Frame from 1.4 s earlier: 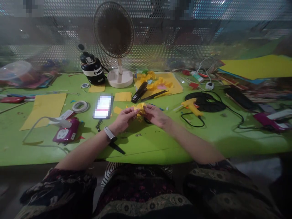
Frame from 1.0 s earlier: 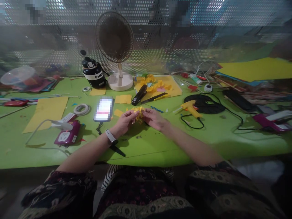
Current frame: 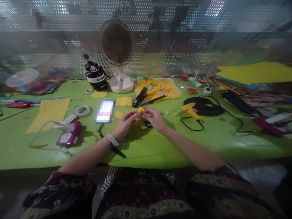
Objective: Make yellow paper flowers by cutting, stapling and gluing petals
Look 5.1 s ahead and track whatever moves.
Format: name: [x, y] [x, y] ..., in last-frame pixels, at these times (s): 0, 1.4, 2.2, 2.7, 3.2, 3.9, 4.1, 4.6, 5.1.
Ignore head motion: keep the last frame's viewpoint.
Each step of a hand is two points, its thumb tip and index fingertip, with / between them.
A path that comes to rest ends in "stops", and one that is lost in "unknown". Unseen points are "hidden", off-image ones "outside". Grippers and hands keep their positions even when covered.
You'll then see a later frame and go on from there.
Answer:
left hand: [139, 116]/[140, 113] [143, 120]/[142, 119] [138, 116]/[136, 116] [136, 114]/[137, 109] [138, 114]/[138, 113] [141, 117]/[140, 114] [137, 113]/[139, 109] [139, 115]/[139, 113] [140, 119]/[140, 120]

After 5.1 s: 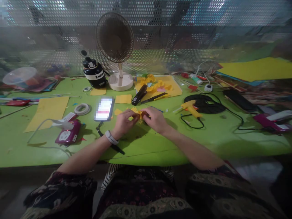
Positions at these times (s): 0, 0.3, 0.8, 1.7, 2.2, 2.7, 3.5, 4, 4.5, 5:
yellow paper flower: [139, 114] [142, 111] [140, 112] [147, 101] [143, 107] stops
black-handled scissors: [147, 121] [147, 121] [147, 121] [147, 121] [147, 121] [147, 121] [143, 120] [143, 117] [145, 113] [151, 105]
small yellow paper piece: [118, 112] [118, 112] [118, 112] [118, 112] [122, 113] [120, 114] [121, 114] [122, 113] [126, 113] [136, 108]
left hand: [140, 117]/[139, 117] [139, 113]/[138, 111] [139, 116]/[138, 118] [123, 104]/[121, 104] [122, 113]/[118, 113] [121, 115]/[120, 114] [120, 116]/[120, 114] [120, 117]/[122, 114] [124, 113]/[126, 111] [132, 109]/[131, 109]
right hand: [143, 114]/[139, 113] [145, 111]/[143, 107] [142, 115]/[140, 109] [151, 104]/[152, 102] [146, 108]/[146, 108] [147, 110]/[148, 108] [149, 123]/[150, 121] [149, 121]/[151, 119] [145, 112]/[145, 110] [141, 109]/[145, 107]

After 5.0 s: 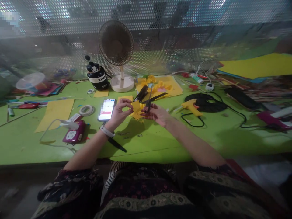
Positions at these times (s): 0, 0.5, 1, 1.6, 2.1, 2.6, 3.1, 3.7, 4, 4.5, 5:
black-handled scissors: [149, 103] [148, 104] [149, 104] [145, 105] [145, 111] [142, 113] stops
small yellow paper piece: [136, 108] [139, 109] [139, 109] [138, 110] [135, 108] [133, 106] [133, 107] [134, 108] [133, 108] [131, 106] [131, 105]
left hand: [134, 109]/[132, 109] [138, 114]/[137, 112] [139, 115]/[140, 112] [142, 114]/[142, 115] [134, 105]/[132, 107] [131, 103]/[128, 106] [134, 105]/[129, 107] [133, 105]/[129, 107] [134, 105]/[129, 107] [132, 103]/[129, 107] [130, 102]/[128, 106]
right hand: [142, 109]/[146, 107] [142, 113]/[148, 106] [142, 111]/[149, 105] [141, 111]/[147, 106] [140, 117]/[145, 112] [136, 116]/[141, 116] [136, 119]/[141, 116] [136, 118]/[142, 116] stops

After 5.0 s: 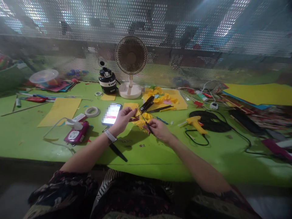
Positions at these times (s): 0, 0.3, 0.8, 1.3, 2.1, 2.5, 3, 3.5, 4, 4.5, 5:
black-handled scissors: [147, 123] [147, 123] [146, 123] [146, 123] [146, 126] [146, 126] [160, 119] [161, 119] [163, 124] stops
small yellow paper piece: [138, 114] [138, 114] [137, 114] [138, 114] [135, 117] [134, 117] [133, 117] [134, 119] [140, 122] hidden hidden
yellow paper offcut: hidden hidden hidden hidden [141, 124] [152, 125] stops
left hand: [137, 110]/[134, 114] [138, 110]/[134, 114] [139, 111]/[135, 115] [139, 111]/[135, 115] [133, 108]/[141, 111] [133, 108]/[139, 111] [135, 111]/[136, 112] [138, 113]/[138, 112] [144, 121]/[141, 123] [143, 122]/[141, 126] [145, 124]/[143, 117]
right hand: [141, 127]/[148, 127] [141, 128]/[148, 127] [141, 127]/[148, 127] [141, 126]/[148, 127] [140, 128]/[147, 129] [141, 127]/[146, 130] [159, 120]/[165, 122] [160, 122]/[166, 124] [156, 117]/[158, 118] [150, 118]/[150, 119] [149, 121]/[150, 122]

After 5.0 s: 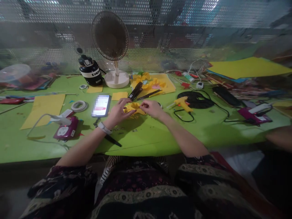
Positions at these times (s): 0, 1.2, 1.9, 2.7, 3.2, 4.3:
yellow paper flower: [133, 106] [133, 108] [133, 108] [126, 100] stops
yellow hot glue gun: [183, 103] [181, 104] [188, 88] [146, 104] [146, 106] [144, 107]
left hand: [135, 111]/[133, 104] [132, 108]/[129, 108] [132, 108]/[130, 109] [129, 103]/[127, 104] [128, 103]/[127, 103] [132, 104]/[130, 105]
right hand: [139, 107]/[140, 108] [182, 110]/[185, 102] [175, 96]/[177, 91] [140, 111]/[143, 114] [138, 113]/[143, 115] [136, 113]/[142, 116]

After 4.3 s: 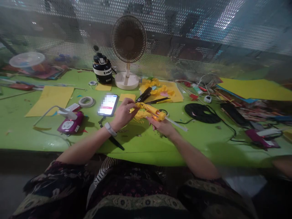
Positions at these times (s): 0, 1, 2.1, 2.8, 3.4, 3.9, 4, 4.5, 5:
yellow hot glue gun: [154, 113] [155, 112] [155, 113] [157, 113] [187, 114] [189, 117] [188, 117] [192, 120] [192, 120]
right hand: [145, 118]/[149, 121] [144, 118]/[146, 118] [144, 118]/[147, 120] [148, 118]/[151, 116] [183, 119]/[187, 116] [185, 122]/[191, 118] [185, 122]/[191, 118] [146, 111]/[148, 107] [143, 109]/[147, 111]

